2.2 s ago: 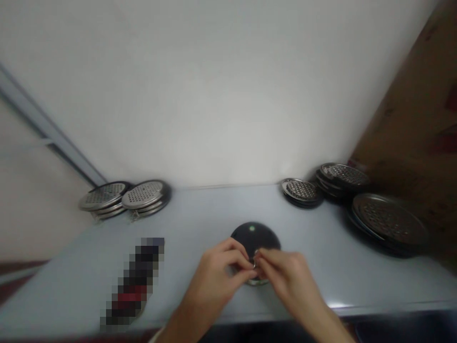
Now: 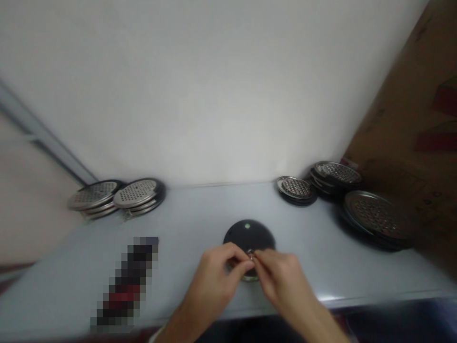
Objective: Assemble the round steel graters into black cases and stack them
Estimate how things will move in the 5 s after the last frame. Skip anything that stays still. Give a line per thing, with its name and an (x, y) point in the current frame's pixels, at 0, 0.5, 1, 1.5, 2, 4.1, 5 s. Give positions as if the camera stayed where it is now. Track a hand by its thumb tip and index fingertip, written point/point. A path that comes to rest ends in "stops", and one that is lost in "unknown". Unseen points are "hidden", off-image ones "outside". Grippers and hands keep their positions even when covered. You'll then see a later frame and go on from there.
black case with steel grater inside: (249, 249) (249, 249) (249, 249) (249, 249) (248, 249) (136, 194) (136, 194)
small metal clip: (251, 257) (250, 259) (252, 267) (252, 270) (257, 272) hidden hidden
round black case: (296, 193) (296, 193) (296, 193) (296, 193) (296, 193) (296, 191) (265, 242)
perforated steel inner disc: (294, 187) (294, 187) (294, 187) (294, 187) (294, 187) (294, 184) (234, 239)
left hand: (251, 262)/(252, 272) (247, 260)/(252, 258) (247, 263)/(252, 272) (244, 267)/(249, 279) (256, 284)/(255, 266) unknown
right hand: (255, 258)/(250, 272) (245, 267)/(241, 265) (260, 269)/(251, 273) (263, 273)/(254, 279) (266, 270)/(260, 277) (296, 206)/(299, 200) (282, 241)/(276, 234)

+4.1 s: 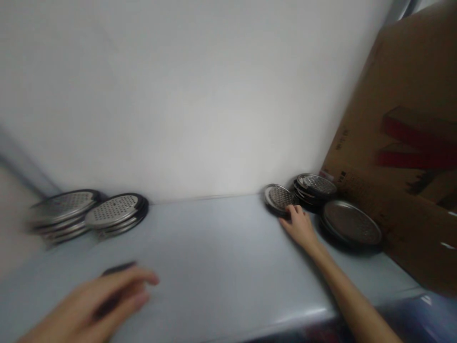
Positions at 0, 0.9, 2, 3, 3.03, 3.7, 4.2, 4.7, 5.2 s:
round black case: (281, 204) (252, 258) (277, 238) stops
plain silver base plate: hidden (230, 258) (235, 275) (230, 281) (231, 281) (232, 283) (231, 284) (229, 284) (231, 287)
perforated steel inner disc: (279, 197) (218, 258) (173, 261) (190, 256) (197, 260) (228, 284) (226, 288) stops
perforated steel grater lid: hidden (222, 266) (180, 263) (176, 264) (176, 264) (176, 264) (178, 264) (167, 259) (214, 276)
right hand: (283, 218)/(285, 213) (269, 256)/(263, 249) (247, 304)/(246, 276) (250, 309)/(253, 259) (250, 309)/(253, 259) (248, 312)/(249, 264) (246, 317)/(246, 279) (244, 317)/(242, 277) (247, 315)/(240, 270)

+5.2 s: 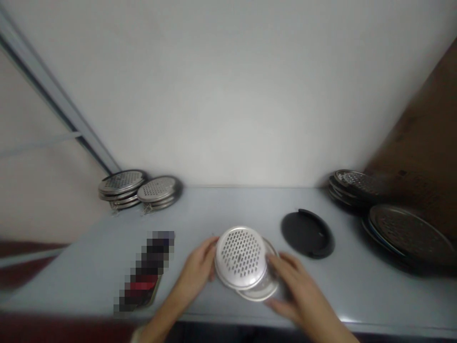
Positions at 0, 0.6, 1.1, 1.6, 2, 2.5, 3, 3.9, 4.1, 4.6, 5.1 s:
round black case: (307, 233) (307, 233) (307, 233) (307, 233) (307, 233) (307, 233) (300, 237) (279, 263) (274, 267) (266, 250) (254, 252)
perforated steel grater lid: (241, 257) (239, 253) (252, 252) (254, 263) (254, 260) (255, 260) (256, 261) (271, 265) (268, 269) hidden hidden
small metal clip: hidden hidden hidden hidden hidden hidden (211, 241) (211, 241) (211, 241) (211, 241) (220, 243)
left hand: (220, 245)/(223, 240) (221, 240)/(221, 239) (234, 238)/(235, 238) (235, 239)/(238, 238) (236, 240)/(239, 239) (235, 247)/(248, 233) (258, 306)/(258, 245) (280, 320)/(275, 250) (265, 316)/(265, 262) (249, 258)/(253, 264) (212, 250)/(221, 246)
right hand: (270, 299)/(266, 256) (268, 297)/(268, 264) (272, 293)/(277, 251) (273, 293)/(272, 252) (271, 290)/(272, 252) (280, 280)/(280, 251) (318, 231)/(312, 217) (292, 245)/(285, 241) (290, 259)/(285, 253) (272, 242)/(277, 217) (254, 227)/(252, 220)

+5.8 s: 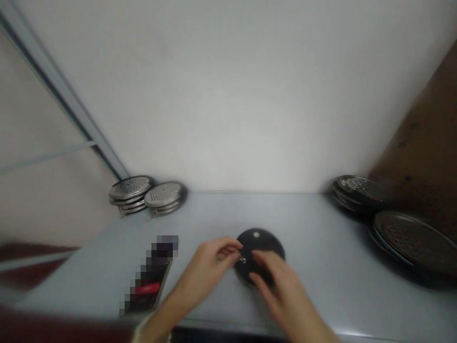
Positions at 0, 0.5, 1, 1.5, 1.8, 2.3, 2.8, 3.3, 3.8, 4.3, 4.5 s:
small metal clip: (239, 252) (259, 261) (260, 263) (259, 265) (262, 261) (269, 261) (266, 260) (263, 274) (262, 282) stops
left hand: (239, 254)/(242, 255) (214, 260)/(217, 257) (204, 262)/(206, 267) (225, 253)/(228, 257) (260, 260)/(264, 264) (275, 257)/(265, 255) (264, 252)/(262, 248) (260, 275)/(266, 278) (254, 278)/(261, 289) stops
right hand: (256, 272)/(250, 257) (262, 268)/(253, 257) (266, 267)/(256, 265) (261, 268)/(256, 274) (267, 268)/(259, 272) (273, 264)/(265, 274) (263, 265)/(261, 283) (268, 273)/(262, 279) (275, 284)/(265, 287) stops

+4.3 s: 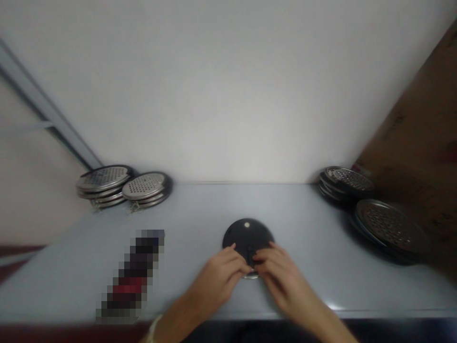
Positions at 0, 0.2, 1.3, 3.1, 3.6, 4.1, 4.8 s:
round black case: (248, 248) (248, 248) (249, 246) (146, 181) stops
round black case: (390, 232) (390, 232) (390, 232) (387, 229) (395, 230) (326, 239) (262, 253)
perforated steel inner disc: (391, 226) (391, 226) (391, 226) (390, 221) (398, 222) (323, 230) (231, 253)
perforated steel grater lid: hidden hidden hidden hidden hidden (320, 229) (233, 251)
left hand: (244, 269)/(252, 277) (245, 270)/(252, 277) (252, 285)/(256, 256) unknown
right hand: (265, 272)/(254, 275) (264, 272)/(254, 274) (266, 274)/(255, 275) (377, 242)/(390, 239) (397, 251)/(408, 247) (336, 265)/(337, 257) (270, 283)/(270, 270)

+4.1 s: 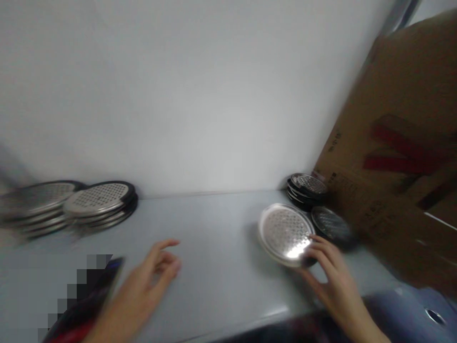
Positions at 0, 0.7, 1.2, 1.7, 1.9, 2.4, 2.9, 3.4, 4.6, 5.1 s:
round black case: (291, 242) (235, 266) (261, 242) stops
gold base plate: hidden (205, 276) (191, 269) (191, 264) (191, 264) (200, 233) (195, 236) stops
perforated steel inner disc: (288, 233) (202, 272) (183, 267) (217, 307) (225, 311) (214, 282) (216, 297) (190, 281) (200, 236) (199, 235)
perforated steel grater lid: (286, 233) (206, 269) (189, 264) (223, 301) (229, 306) (217, 279) (219, 295) stops
left hand: (178, 260)/(175, 246) (185, 259)/(188, 260) (165, 253)/(169, 251) (201, 283)/(206, 279) (206, 291)/(209, 285) (190, 253)/(197, 252) (218, 306)/(221, 264) (192, 274)/(195, 248) (194, 237)/(191, 221) (195, 233)/(192, 225)
right hand: (300, 264)/(300, 257) (244, 295)/(243, 281) (271, 263)/(272, 246) (251, 297)/(248, 276) (260, 299)/(258, 285) (241, 284)/(239, 271) (242, 291)/(236, 274) (243, 290)/(239, 273) stops

